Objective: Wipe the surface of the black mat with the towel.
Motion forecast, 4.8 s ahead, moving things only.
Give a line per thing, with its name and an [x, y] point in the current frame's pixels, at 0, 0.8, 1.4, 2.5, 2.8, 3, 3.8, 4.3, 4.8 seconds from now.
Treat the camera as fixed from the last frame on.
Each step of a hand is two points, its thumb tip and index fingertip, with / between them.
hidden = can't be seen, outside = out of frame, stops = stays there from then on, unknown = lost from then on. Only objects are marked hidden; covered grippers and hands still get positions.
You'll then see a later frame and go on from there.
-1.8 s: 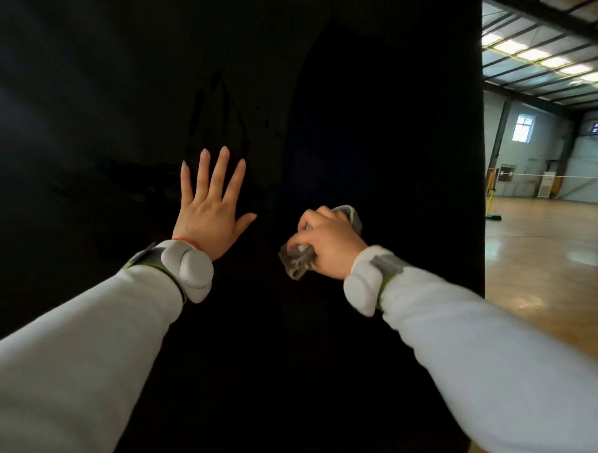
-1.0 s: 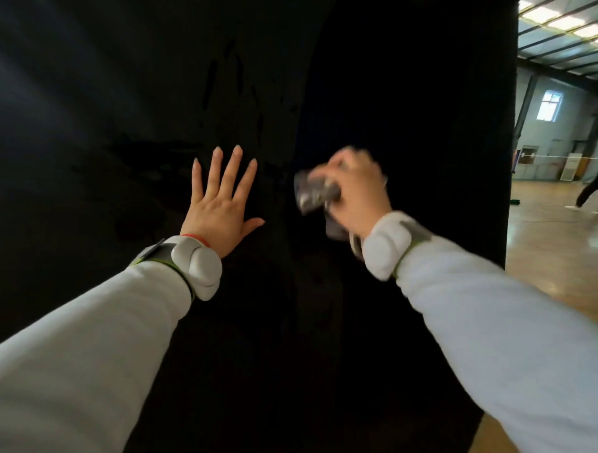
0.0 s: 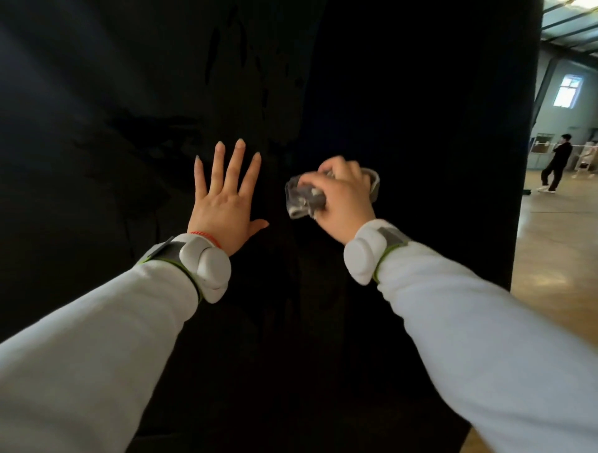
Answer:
gray towel: [308, 198] [307, 238] [306, 216] [316, 268] [315, 214] [313, 277] [315, 320] [318, 248] [325, 264]
left hand: [267, 218]/[255, 150] [260, 235]/[252, 168] [258, 238]/[252, 172] [259, 255]/[245, 195] [256, 257]/[246, 195] [258, 268]/[247, 208] [263, 285]/[249, 227] [262, 286]/[248, 228] [265, 296]/[252, 244]
right hand: [315, 206]/[301, 185] [308, 245]/[297, 227] [310, 224]/[299, 206] [323, 254]/[309, 240] [317, 221]/[308, 204] [314, 283]/[306, 266] [318, 329]/[308, 308] [321, 257]/[313, 240] [332, 266]/[321, 245]

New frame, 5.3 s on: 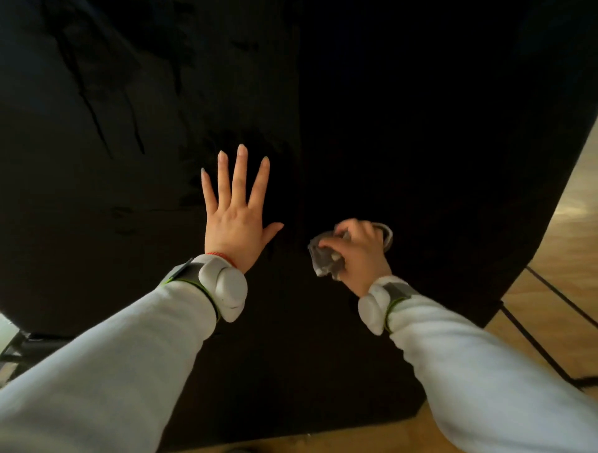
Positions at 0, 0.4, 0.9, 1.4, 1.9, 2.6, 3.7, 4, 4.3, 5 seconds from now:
gray towel: [328, 256] [344, 165] [334, 246] [322, 256] [338, 206] [344, 236] [324, 324] [330, 332] [341, 285] [334, 199]
left hand: [278, 220]/[263, 158] [278, 222]/[263, 161] [276, 247]/[269, 190] [274, 251]/[266, 199] [274, 271]/[269, 220] [277, 277]/[271, 231] [273, 284]/[272, 241] [271, 286]/[272, 242] [255, 260]/[254, 208] [226, 171]/[215, 89]
right hand: [329, 259]/[323, 242] [349, 174]/[342, 151] [339, 243]/[328, 226] [327, 264]/[320, 238] [350, 216]/[340, 184] [348, 249]/[340, 225] [328, 334]/[324, 319] [327, 317]/[321, 309] [341, 271]/[337, 252] [332, 175]/[348, 137]

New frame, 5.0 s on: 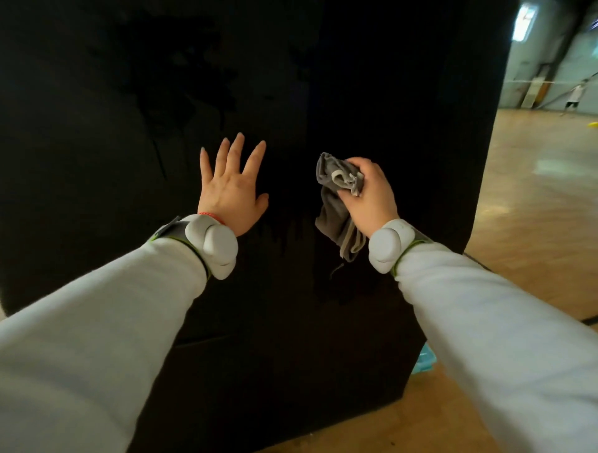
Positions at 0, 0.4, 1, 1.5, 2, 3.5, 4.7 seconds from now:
gray towel: [338, 200] [319, 121] outside outside outside outside [281, 25]
left hand: [262, 185]/[257, 131] [240, 108]/[231, 41] [249, 33]/outside [248, 35]/outside [249, 35]/outside [249, 40]/outside [236, 40]/outside
right hand: [337, 184]/[344, 158] [321, 97]/[321, 71] outside outside outside outside [285, 29]/[269, 13]

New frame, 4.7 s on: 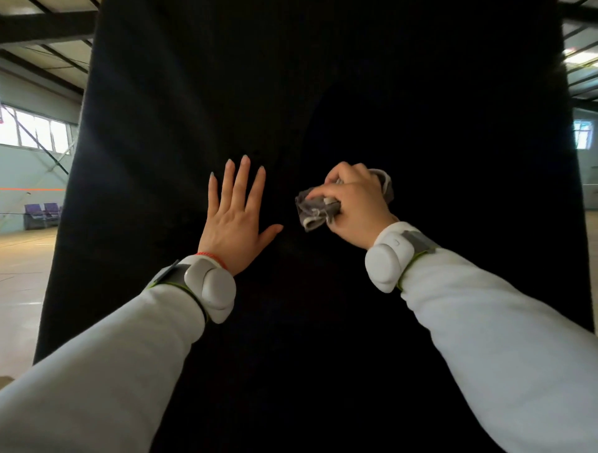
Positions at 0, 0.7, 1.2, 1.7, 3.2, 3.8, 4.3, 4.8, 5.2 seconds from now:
gray towel: [320, 207] [323, 205] [340, 165] [335, 276] [329, 301] [325, 259] [326, 331] [327, 295] [328, 362]
left hand: [279, 221]/[259, 163] [281, 225]/[259, 165] [278, 230]/[256, 178] [279, 238]/[257, 188] [275, 289]/[262, 242] [278, 287]/[263, 242] [281, 316]/[262, 271] stops
right hand: [325, 210]/[310, 199] [327, 209]/[314, 200] [347, 165]/[329, 146] [335, 267]/[323, 267] [331, 305]/[318, 295] [328, 265]/[316, 253] [324, 339]/[317, 328] [329, 297]/[318, 284] [326, 367]/[319, 354]

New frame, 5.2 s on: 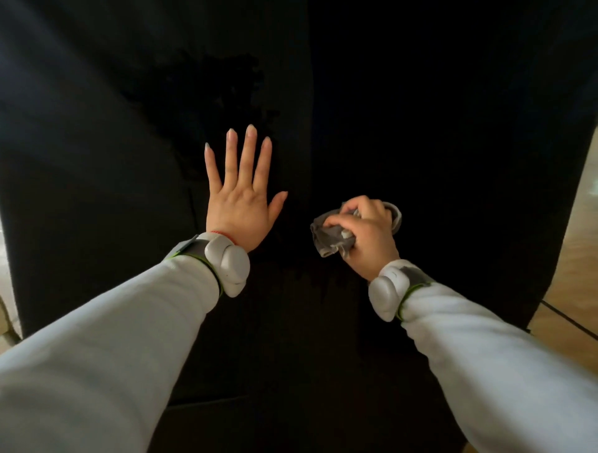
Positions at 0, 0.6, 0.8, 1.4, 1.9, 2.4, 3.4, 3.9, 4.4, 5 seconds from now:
gray towel: [335, 234] [334, 212] [338, 264] [335, 261] [340, 222] [346, 250] [341, 249] [335, 326] [332, 312] [350, 279]
left hand: [283, 186]/[262, 134] [272, 210]/[262, 164] [276, 227]/[270, 181] [278, 240]/[275, 193] [275, 258]/[279, 215] [272, 266]/[279, 223] [277, 287]/[282, 246] [272, 307]/[280, 265] [272, 320]/[278, 280] [273, 331]/[278, 290]
right hand: [332, 239]/[325, 227] [337, 211]/[328, 201] [340, 266]/[332, 255] [337, 266]/[330, 250] [345, 228]/[336, 211] [354, 250]/[345, 232] [346, 252]/[340, 235] [340, 326]/[333, 313] [334, 319]/[328, 302] [353, 281]/[347, 263]

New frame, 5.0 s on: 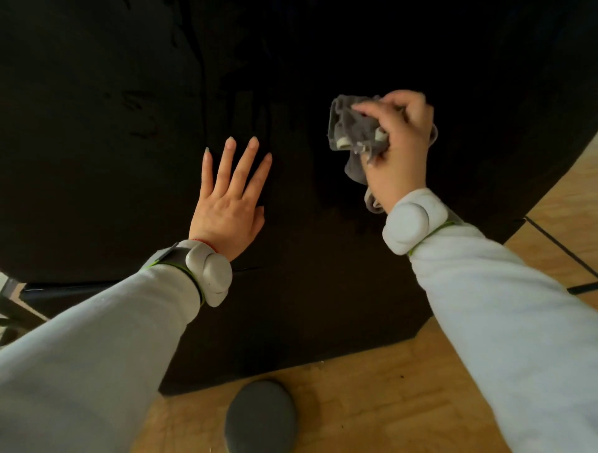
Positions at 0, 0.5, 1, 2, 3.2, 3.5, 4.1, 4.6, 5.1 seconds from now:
gray towel: [360, 134] [325, 231] [325, 193] [336, 266] [333, 262] [325, 255] [330, 222] [370, 110] outside
left hand: [257, 204]/[264, 150] [259, 208]/[263, 158] [259, 221]/[259, 172] [259, 230]/[262, 185] [261, 235]/[264, 187] [242, 238]/[254, 187] [231, 207]/[226, 134] [190, 71]/outside unknown
right hand: [364, 136]/[358, 110] [328, 243]/[322, 225] [331, 198]/[327, 176] [339, 262]/[335, 249] [338, 248]/[343, 231] [334, 243]/[339, 223] [333, 208]/[338, 176] [371, 70]/[393, 22] outside

